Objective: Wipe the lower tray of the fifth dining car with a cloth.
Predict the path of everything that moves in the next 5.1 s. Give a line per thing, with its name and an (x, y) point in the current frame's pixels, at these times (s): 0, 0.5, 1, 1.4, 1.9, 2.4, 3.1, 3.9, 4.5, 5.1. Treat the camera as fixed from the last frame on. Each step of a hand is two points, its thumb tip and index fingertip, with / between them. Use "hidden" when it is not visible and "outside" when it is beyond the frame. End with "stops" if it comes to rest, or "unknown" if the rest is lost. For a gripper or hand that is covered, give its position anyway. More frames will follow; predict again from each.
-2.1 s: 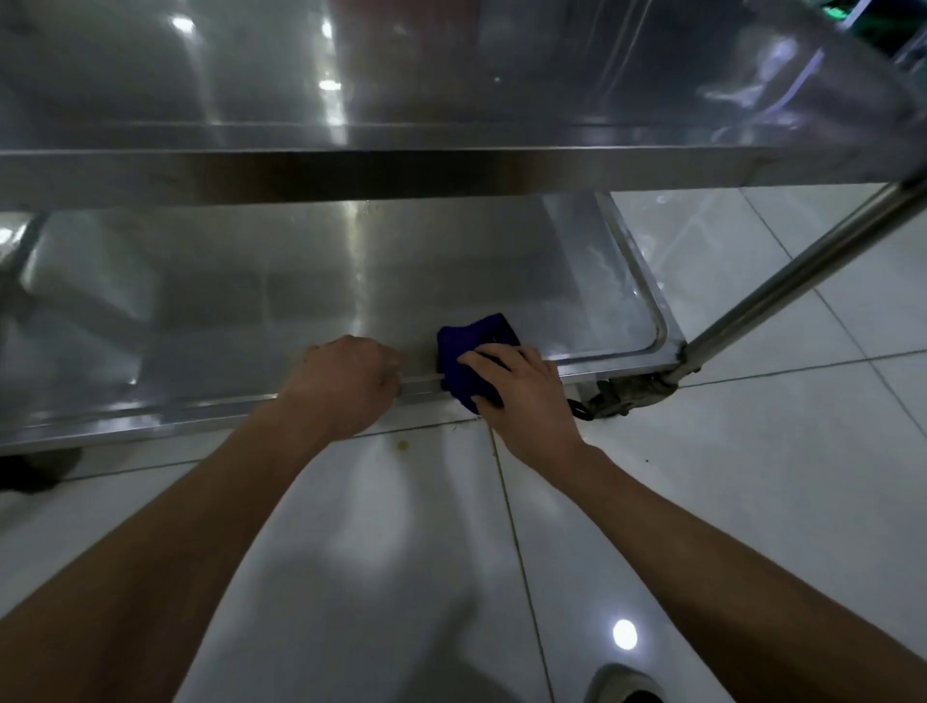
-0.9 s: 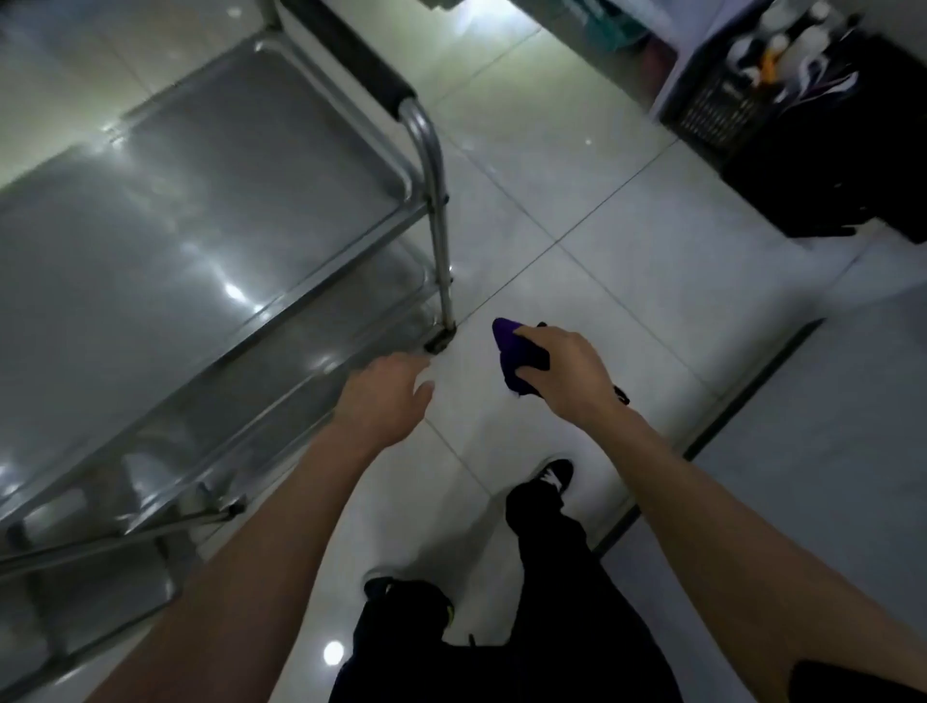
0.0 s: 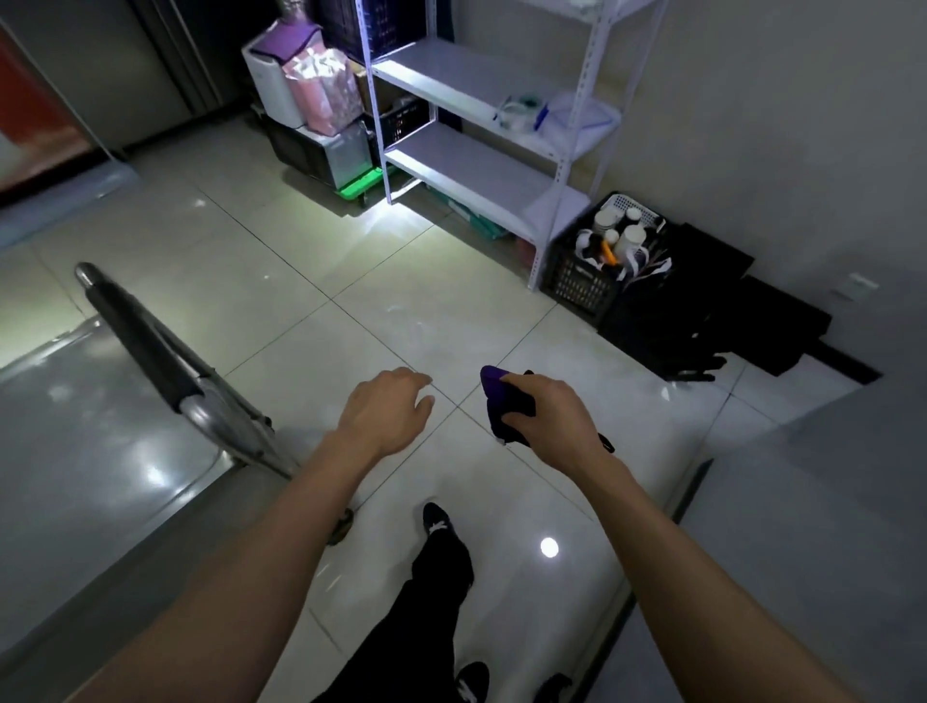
purple cloth: (505, 403) (483, 252) (411, 164) (289, 140) (137, 123) outside outside (1, 373) (103, 392) (197, 457)
left hand: (429, 394)/(426, 375) (424, 255)/(421, 246) (343, 185)/(338, 184) (251, 171)/(244, 176) (99, 155)/(91, 163) outside outside (47, 342)/(62, 355) (139, 367)/(148, 380) (214, 425)/(221, 434)
right hand: (510, 418)/(501, 383) (487, 264)/(478, 240) (416, 171)/(406, 154) (297, 145)/(279, 135) (147, 126)/(123, 120) outside outside outside/(6, 384) (103, 386)/(109, 401) (195, 452)/(201, 463)

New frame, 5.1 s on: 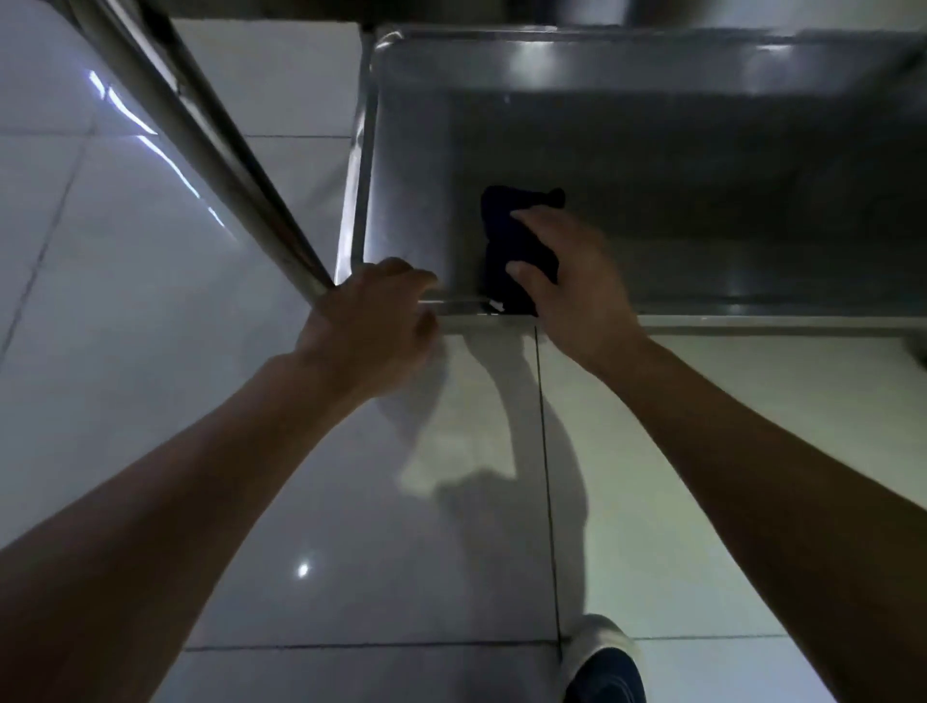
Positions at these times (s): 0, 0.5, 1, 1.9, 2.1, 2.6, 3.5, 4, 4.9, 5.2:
purple cloth: (517, 246) (505, 272) (404, 253) (662, 262) (745, 254) (658, 242) (391, 189) (631, 215) (521, 292) (477, 290)
three-tier steel dining cart: (666, 159) (666, 159) (666, 159) (666, 159) (666, 159) (666, 159) (666, 159) (651, 150) (545, 183) (523, 187)
left hand: (427, 308)/(431, 283) (388, 339)/(389, 325) (371, 341)/(379, 331) (513, 295)/(503, 296) (520, 294)/(509, 295) (485, 278)/(470, 264) (419, 289)/(411, 259) (503, 303)/(500, 284) (404, 342)/(430, 313) (419, 309)/(424, 310)
right hand: (516, 260)/(519, 217) (481, 281)/(490, 236) (385, 266)/(367, 228) (654, 261)/(652, 218) (739, 255)/(747, 211) (637, 245)/(645, 198) (374, 199)/(357, 163) (614, 212)/(613, 175) (500, 309)/(495, 267) (460, 307)/(452, 264)

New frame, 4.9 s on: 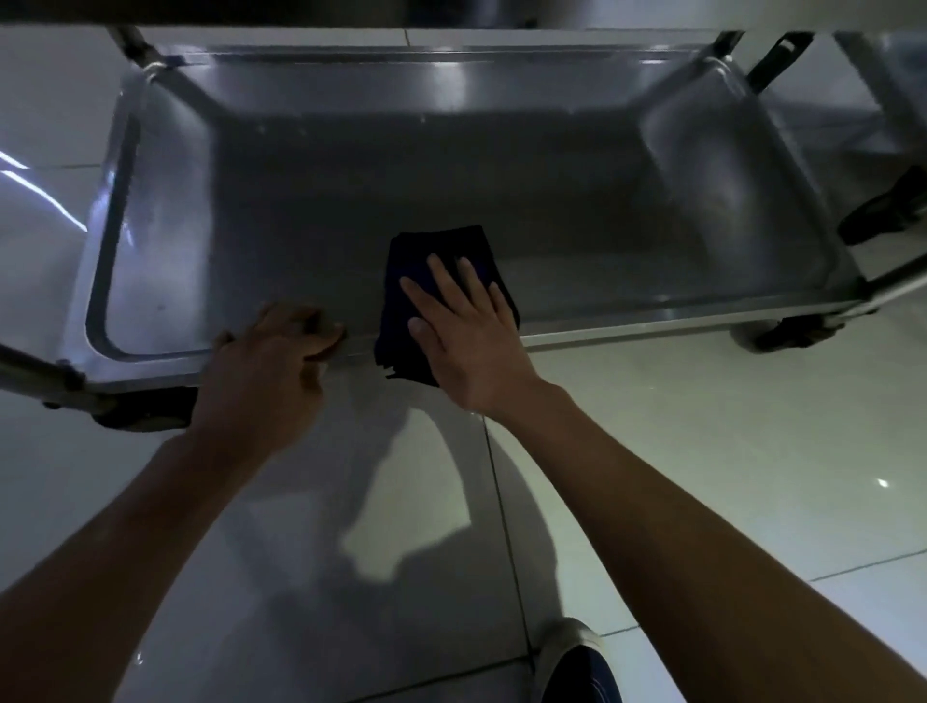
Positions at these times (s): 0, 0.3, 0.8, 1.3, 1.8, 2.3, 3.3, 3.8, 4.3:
purple cloth: (437, 297) (390, 301) (500, 288) (681, 265) (743, 249) (535, 232) (633, 227) (712, 222) (548, 203)
three-tier steel dining cart: (456, 188) (436, 195) (410, 197) stops
left hand: (317, 366)/(343, 331) (327, 328)/(336, 329) (448, 313)/(451, 310) (477, 324)/(468, 331) (490, 317)/(479, 317) (400, 312)/(389, 288) (507, 284)/(488, 288) (518, 286)/(509, 272) (430, 286)/(421, 267)
right hand: (416, 318)/(408, 275) (373, 320)/(360, 276) (499, 299)/(482, 257) (693, 273)/(678, 237) (734, 252)/(734, 215) (518, 233)/(507, 193) (640, 227)/(633, 192) (705, 215)/(706, 182) (534, 199)/(525, 163)

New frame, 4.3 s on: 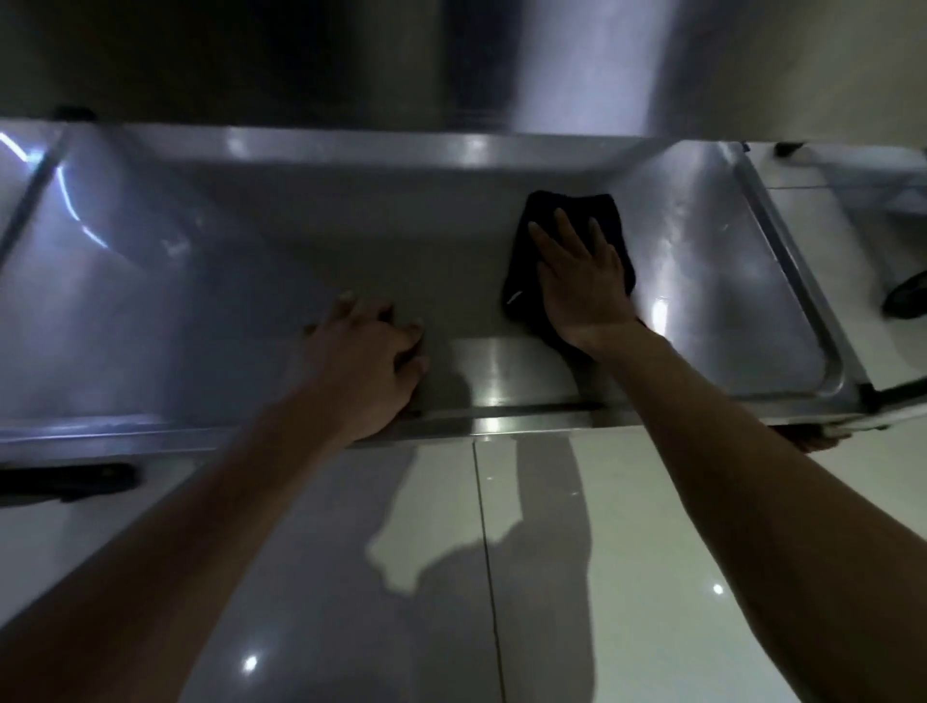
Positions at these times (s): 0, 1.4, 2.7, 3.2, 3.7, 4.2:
purple cloth: (565, 264) (740, 240) (617, 367) (703, 315) (625, 296) (534, 327)
three-tier steel dining cart: (413, 254) (413, 254) (434, 239) (460, 222) (470, 206) (473, 223)
left hand: (425, 355)/(418, 330) (543, 431)/(499, 362) (471, 425)/(477, 385) (570, 365)/(574, 338) (546, 343)/(556, 317) (429, 406)/(444, 350)
right hand: (549, 260)/(542, 220) (748, 238)/(748, 205) (587, 420)/(606, 356) (673, 354)/(688, 305) (600, 343)/(611, 296) (535, 382)/(521, 329)

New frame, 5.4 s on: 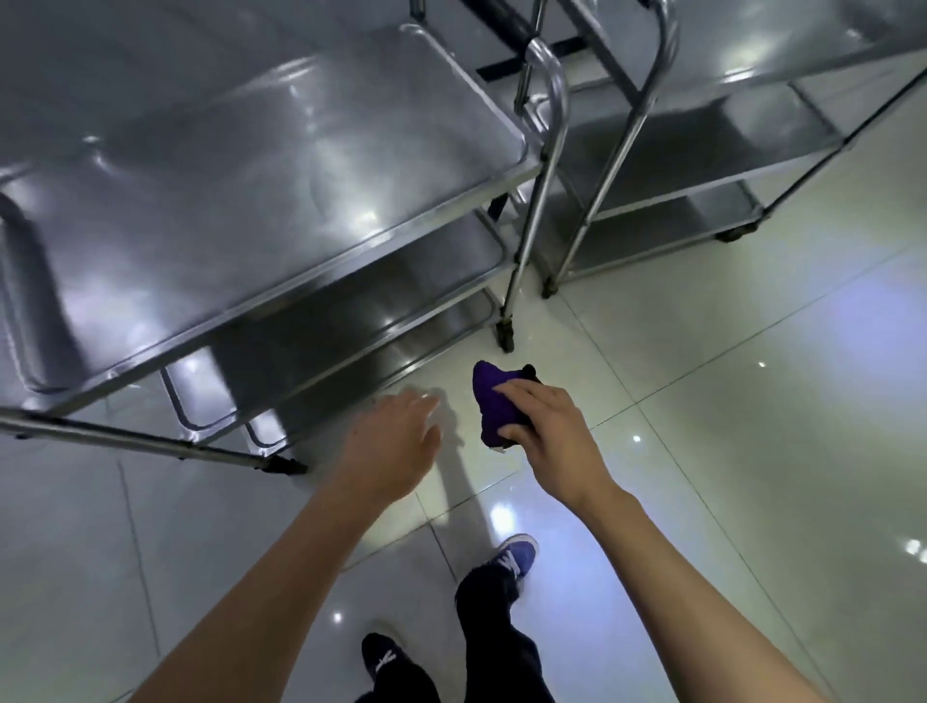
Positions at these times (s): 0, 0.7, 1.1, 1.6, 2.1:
purple cloth: (500, 400) (577, 136) outside outside outside
left hand: (436, 422)/(438, 391) (521, 201)/(523, 192) (513, 35)/(503, 21) outside outside
right hand: (508, 423)/(501, 386) (585, 167)/(574, 123) (545, 13)/outside outside outside

